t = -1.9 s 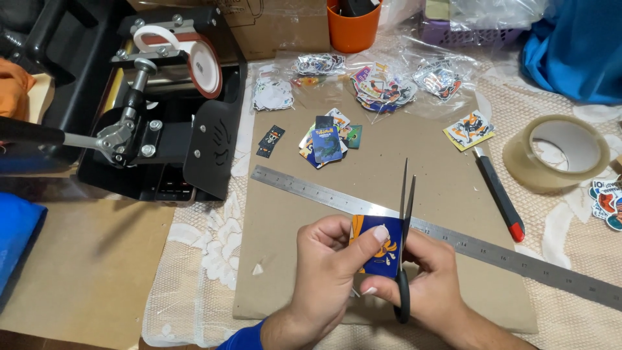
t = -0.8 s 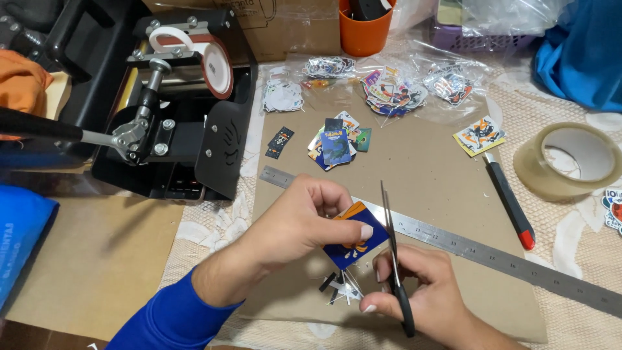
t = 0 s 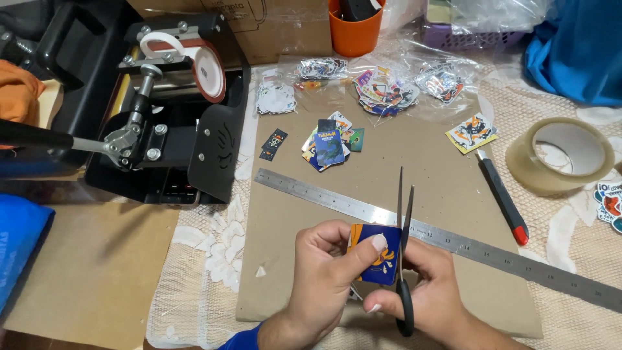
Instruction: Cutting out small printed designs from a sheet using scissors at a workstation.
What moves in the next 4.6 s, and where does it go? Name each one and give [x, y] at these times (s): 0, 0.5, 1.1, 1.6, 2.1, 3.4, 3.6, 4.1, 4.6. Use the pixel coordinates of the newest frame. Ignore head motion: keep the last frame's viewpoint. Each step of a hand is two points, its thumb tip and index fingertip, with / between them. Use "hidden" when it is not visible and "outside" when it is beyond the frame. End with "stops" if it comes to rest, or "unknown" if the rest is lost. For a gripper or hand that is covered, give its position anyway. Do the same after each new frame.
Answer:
black-handled scissors: [401, 255] [401, 255] [421, 263] [414, 254] [444, 239] [422, 230] [427, 232] [419, 255] [413, 256]
dark blue and orange sticker: [374, 254] [373, 253] [357, 250] [300, 178] [322, 163] stops
left hand: [382, 238]/[374, 249] [381, 237]/[371, 246] [365, 237]/[354, 249] [303, 168]/[301, 176] [389, 219]/[402, 175] [395, 233]/[394, 233] [371, 204]/[372, 218] [385, 226]/[400, 208] [402, 246]/[393, 233]
right hand: [370, 304]/[371, 256] [366, 303]/[378, 268] [383, 287]/[396, 229] [383, 280]/[382, 241] [491, 271]/[435, 273] [428, 227]/[418, 204] [431, 234]/[428, 204] [398, 285]/[409, 241] [436, 301]/[387, 268]

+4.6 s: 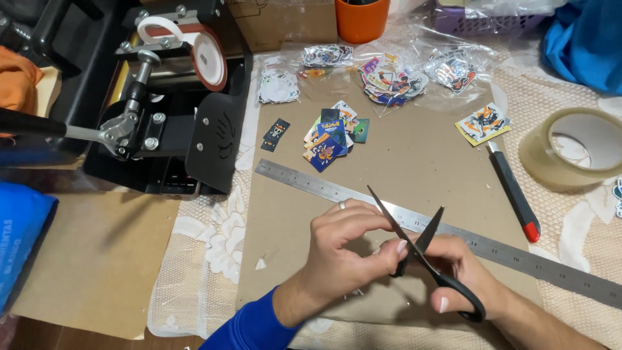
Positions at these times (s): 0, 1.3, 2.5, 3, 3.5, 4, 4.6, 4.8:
black-handled scissors: [416, 252] [415, 250] [414, 255] [418, 252] [418, 251] [419, 270] [463, 239] [460, 236]
white sticker with orange and black character: [484, 122] [484, 122] [484, 122] [484, 122] [484, 122] [484, 122] [498, 121] [490, 114]
yellow sticker with purple design: [481, 134] [481, 134] [481, 134] [481, 134] [481, 134] [481, 134] [495, 132] [485, 143]
left hand: [404, 241]/[395, 227] [394, 228]/[391, 225] [393, 229]/[392, 232] [394, 232]/[392, 236] [392, 220]/[387, 236] [363, 204]/[368, 224] [484, 150]/[487, 128] [470, 130]/[471, 127]
right hand: [439, 300]/[388, 263] [440, 296]/[389, 262] [449, 293]/[386, 267] [453, 289]/[394, 271] [453, 287]/[394, 270] [402, 307]/[399, 265] [437, 247]/[449, 231] [434, 246]/[446, 229]

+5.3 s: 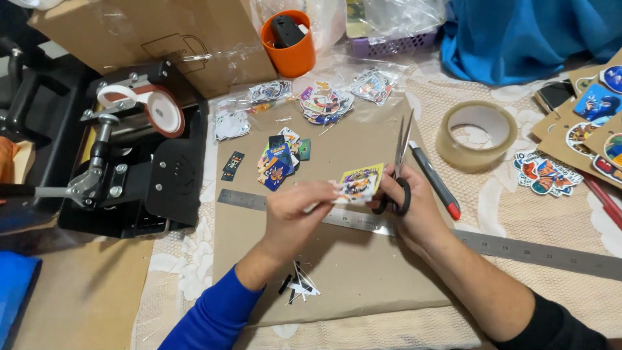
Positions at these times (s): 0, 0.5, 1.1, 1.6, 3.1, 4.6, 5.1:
black-handled scissors: [398, 169] [398, 168] [381, 194] [359, 206] [339, 249] [323, 266] [355, 241]
white sticker with orange and black character: [354, 188] [329, 210] [330, 216] [302, 226] [293, 242] [267, 232] [289, 241]
yellow sticker with purple design: [364, 181] [359, 197] stops
left hand: [336, 200]/[340, 195] [321, 214]/[321, 219] [305, 215]/[313, 221] [309, 230]/[318, 217] [304, 234]/[316, 222] [287, 235]/[289, 231] [285, 252]/[297, 238]
right hand: [377, 172]/[381, 177] [367, 187]/[384, 174] [358, 217]/[369, 205] [330, 230]/[346, 220] [306, 296]/[325, 242] [295, 318]/[312, 280] [324, 259]/[337, 257]

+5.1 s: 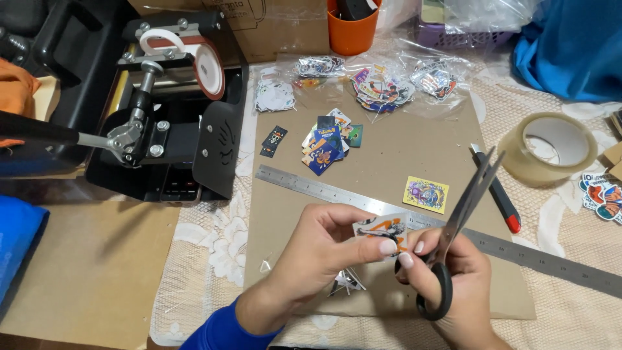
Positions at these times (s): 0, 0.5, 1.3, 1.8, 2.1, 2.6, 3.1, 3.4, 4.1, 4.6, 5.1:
black-handled scissors: [445, 243] [413, 253] [416, 257] [412, 267] [412, 273] [437, 245] [421, 251] [415, 248] [416, 249] [415, 260] [411, 268]
white sticker with orange and black character: [382, 234] [385, 253] [385, 255] [369, 254] [364, 255] [375, 258] [373, 240] [377, 240] [378, 241] [370, 240] [363, 236]
left hand: [394, 248]/[399, 233] [391, 234]/[383, 245] [394, 237]/[382, 246] [385, 240]/[362, 243] [385, 245]/[368, 245] [386, 256]/[390, 254] [386, 231]/[383, 230] [393, 232]/[386, 239] [395, 233]/[388, 238] [392, 237]/[391, 227] [386, 243]/[389, 234]
right hand: [404, 257]/[421, 257] [385, 297]/[387, 254] [384, 301]/[392, 267] [383, 317]/[400, 287] [381, 326]/[402, 297] [398, 266]/[420, 270] [389, 278]/[403, 270] [384, 291]/[394, 269] [381, 290]/[394, 265] [381, 301]/[402, 282] [381, 317]/[409, 299]

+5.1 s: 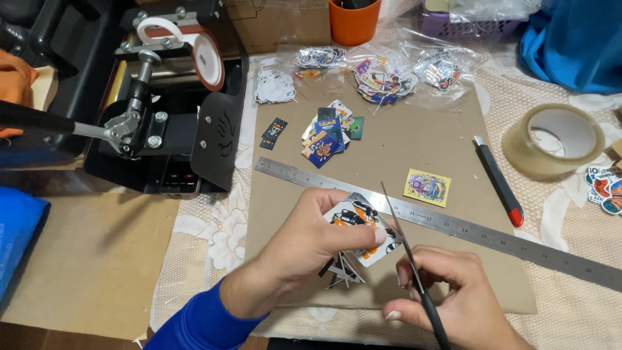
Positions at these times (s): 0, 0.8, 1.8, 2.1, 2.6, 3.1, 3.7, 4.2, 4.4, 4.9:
black-handled scissors: [411, 262] [445, 236] [419, 238] [419, 238] [416, 241] [414, 254] [428, 257] [449, 199] [457, 189] [454, 194]
white sticker with orange and black character: [362, 229] [380, 217] [392, 239] [393, 240] [390, 240] [375, 242] [364, 234] [382, 217] [355, 187] [337, 124]
left hand: [385, 236]/[389, 228] [384, 213]/[388, 210] [401, 225]/[394, 237] [402, 226]/[392, 240] [400, 225]/[392, 236] [392, 231]/[372, 241] [382, 224]/[362, 231] [393, 214]/[383, 219] [365, 183]/[361, 185] [355, 129]/[340, 98]
right hand: [380, 311]/[409, 293] [404, 240]/[424, 245] [385, 280]/[388, 242] [383, 280]/[389, 240] [379, 280]/[388, 250] [380, 297]/[403, 278] [400, 294]/[416, 281] [409, 214]/[428, 215] [412, 207]/[437, 209] [452, 226]/[438, 213]

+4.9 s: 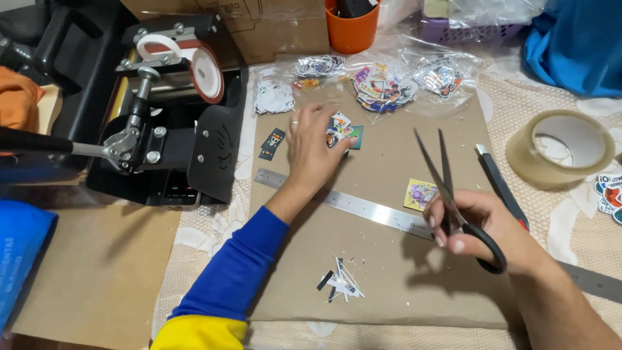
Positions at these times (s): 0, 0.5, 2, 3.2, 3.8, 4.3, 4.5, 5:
black-handled scissors: [452, 209] [399, 250] [453, 190] [425, 268] [428, 267] [430, 267] [429, 271] [426, 282]
white sticker with orange and black character: [335, 134] [324, 155] stops
yellow sticker with purple design: [426, 196] [426, 196] [379, 215] [375, 256] [384, 263] [384, 264] [383, 264] [371, 246]
left hand: [354, 140]/[338, 109] [360, 207]/[360, 204] [401, 209]/[394, 220] [397, 249]/[400, 253] [409, 259]/[405, 262] [411, 261]/[407, 264] [409, 262]/[407, 261] [398, 258]/[398, 249]
right hand: [450, 244]/[437, 228] [457, 285]/[406, 285] [411, 213]/[424, 192] [389, 317]/[396, 280] [402, 286]/[397, 270] [405, 287]/[399, 271] [408, 292]/[404, 286] [393, 297]/[407, 304]

